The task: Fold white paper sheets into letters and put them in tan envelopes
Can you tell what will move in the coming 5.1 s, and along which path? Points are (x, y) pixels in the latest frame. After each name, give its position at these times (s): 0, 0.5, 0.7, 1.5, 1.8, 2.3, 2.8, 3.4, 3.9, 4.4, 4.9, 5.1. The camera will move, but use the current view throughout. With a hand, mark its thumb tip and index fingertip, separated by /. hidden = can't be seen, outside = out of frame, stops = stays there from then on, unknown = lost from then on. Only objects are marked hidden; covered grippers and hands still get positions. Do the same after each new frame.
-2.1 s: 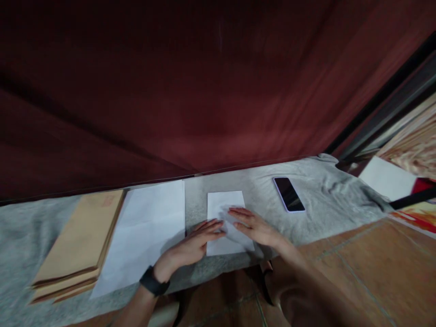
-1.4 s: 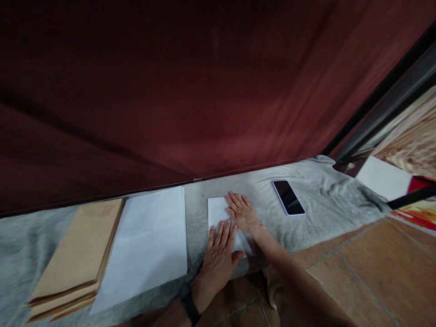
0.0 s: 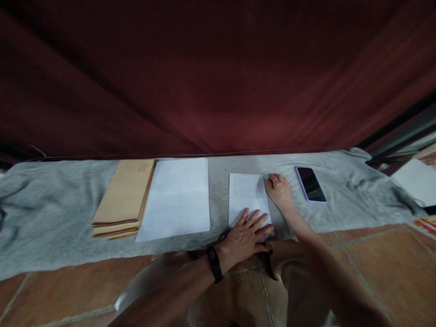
folded white paper sheet: (248, 199) (250, 195) (280, 164) (250, 194) (248, 195) (248, 196) (248, 196) (248, 195) (251, 190) (251, 187) (249, 201) (249, 197)
left hand: (269, 252)/(274, 229) (267, 239)/(272, 220) (256, 204)/(256, 190) (229, 201)/(221, 183) (222, 201)/(222, 184) (249, 203)/(244, 187) (238, 203)/(231, 188) (228, 198)/(225, 185) (229, 195)/(226, 180) (236, 201)/(246, 186) (239, 210)/(242, 208) (236, 205)/(237, 203)
right hand: (268, 181)/(269, 175) (264, 177)/(262, 182) (299, 163)/(295, 163) (246, 197)/(241, 186) (242, 200)/(242, 186) (249, 197)/(247, 184) (263, 194)/(266, 182) (271, 192)/(272, 187) (271, 184)/(269, 190) (262, 206)/(253, 203) (268, 215)/(264, 218) (266, 205)/(268, 212)

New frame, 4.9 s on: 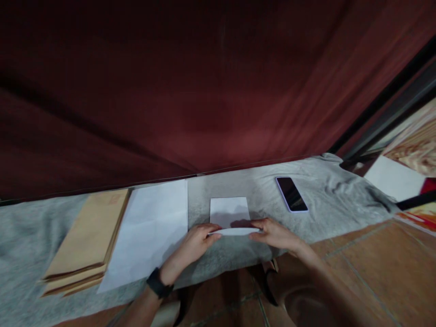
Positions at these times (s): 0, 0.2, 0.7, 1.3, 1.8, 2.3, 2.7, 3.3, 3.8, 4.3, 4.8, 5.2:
folded white paper sheet: (230, 222) (231, 218) (231, 210) (228, 208) (228, 207) (228, 206) (235, 191) (232, 211) (229, 214) (230, 205) stops
left hand: (220, 234)/(224, 231) (217, 228)/(219, 225) (213, 216)/(212, 221) (211, 213)/(207, 219) (215, 216)/(212, 218) (214, 214)/(211, 215) (213, 209)/(210, 208) (215, 215)/(211, 218) (211, 227)/(210, 214) (213, 217)/(212, 215) (213, 214)/(213, 219) (216, 212)/(215, 206)
right hand: (251, 235)/(248, 238) (248, 224)/(252, 231) (246, 208)/(248, 208) (248, 220)/(245, 223) (247, 217)/(246, 215) (246, 215)/(246, 213) (253, 202)/(254, 203) (246, 204)/(247, 194) (255, 228)/(239, 218) unknown

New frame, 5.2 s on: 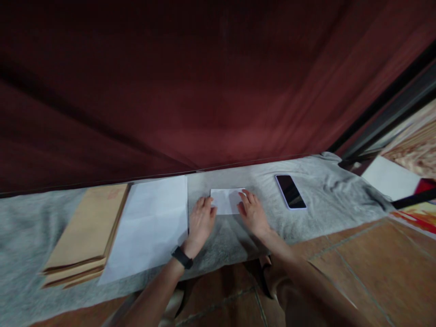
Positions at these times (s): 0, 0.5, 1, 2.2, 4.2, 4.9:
folded white paper sheet: (228, 202) (228, 201) (228, 201) (235, 205) (230, 192) (236, 188)
left hand: (215, 209)/(214, 202) (228, 218)/(223, 200) (213, 216)/(218, 205) (234, 216)/(229, 208) (229, 201)/(227, 202) (229, 200)/(222, 193)
right hand: (240, 205)/(239, 194) (233, 207)/(236, 193) (237, 205)/(241, 192) (245, 195)/(245, 196) (242, 196)/(242, 195) (244, 195)/(248, 198)

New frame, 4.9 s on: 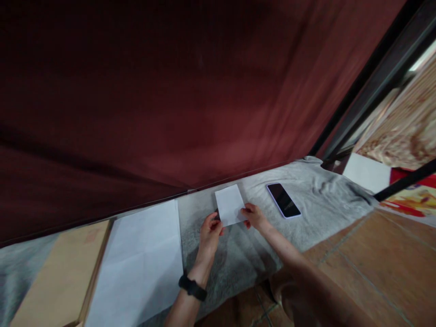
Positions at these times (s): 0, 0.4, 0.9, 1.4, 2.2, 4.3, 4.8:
folded white paper sheet: (230, 205) (220, 221) (228, 208) (226, 209) (221, 215) (226, 229) (226, 230)
left hand: (225, 220)/(217, 214) (207, 213)/(206, 217) (226, 221)/(223, 221) (224, 219)/(222, 222) (217, 224)/(220, 220) unknown
right hand: (239, 211)/(244, 214) (232, 225)/(236, 227) (236, 213)/(242, 216) (238, 213)/(242, 217) (235, 210)/(237, 206) (239, 225)/(237, 227) (240, 225)/(237, 226)

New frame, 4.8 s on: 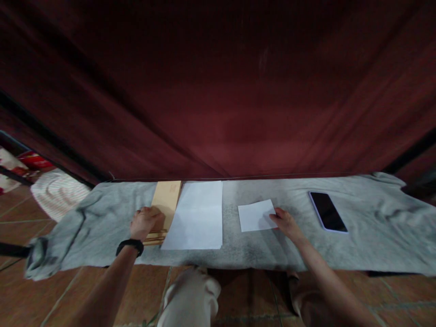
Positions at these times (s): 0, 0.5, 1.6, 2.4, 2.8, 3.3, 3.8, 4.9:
tan envelope: (162, 205) (163, 206) hidden (197, 221) stops
right hand: (271, 217)/(268, 217) (271, 217)/(267, 217) (270, 216)/(268, 217) (273, 216)/(270, 216) (273, 216)/(269, 215) (275, 216)/(274, 218) (260, 218)/(258, 207) (231, 213)/(229, 212)

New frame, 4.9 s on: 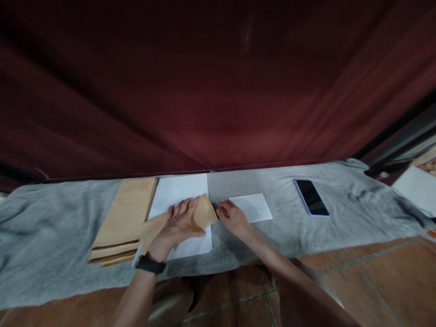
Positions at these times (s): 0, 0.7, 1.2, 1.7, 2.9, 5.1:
tan envelope: (178, 223) (200, 214) (216, 212) (219, 213) (216, 213) (228, 226)
left hand: (201, 232)/(197, 199) (216, 228)/(211, 190) (224, 229)/(228, 194) (229, 231)/(230, 194) (226, 224)/(235, 196) (217, 236)/(234, 211)
right hand: (220, 210)/(217, 208) (230, 204)/(230, 202) (238, 211)/(238, 213) (243, 212)/(240, 212) (244, 207)/(239, 208) unknown

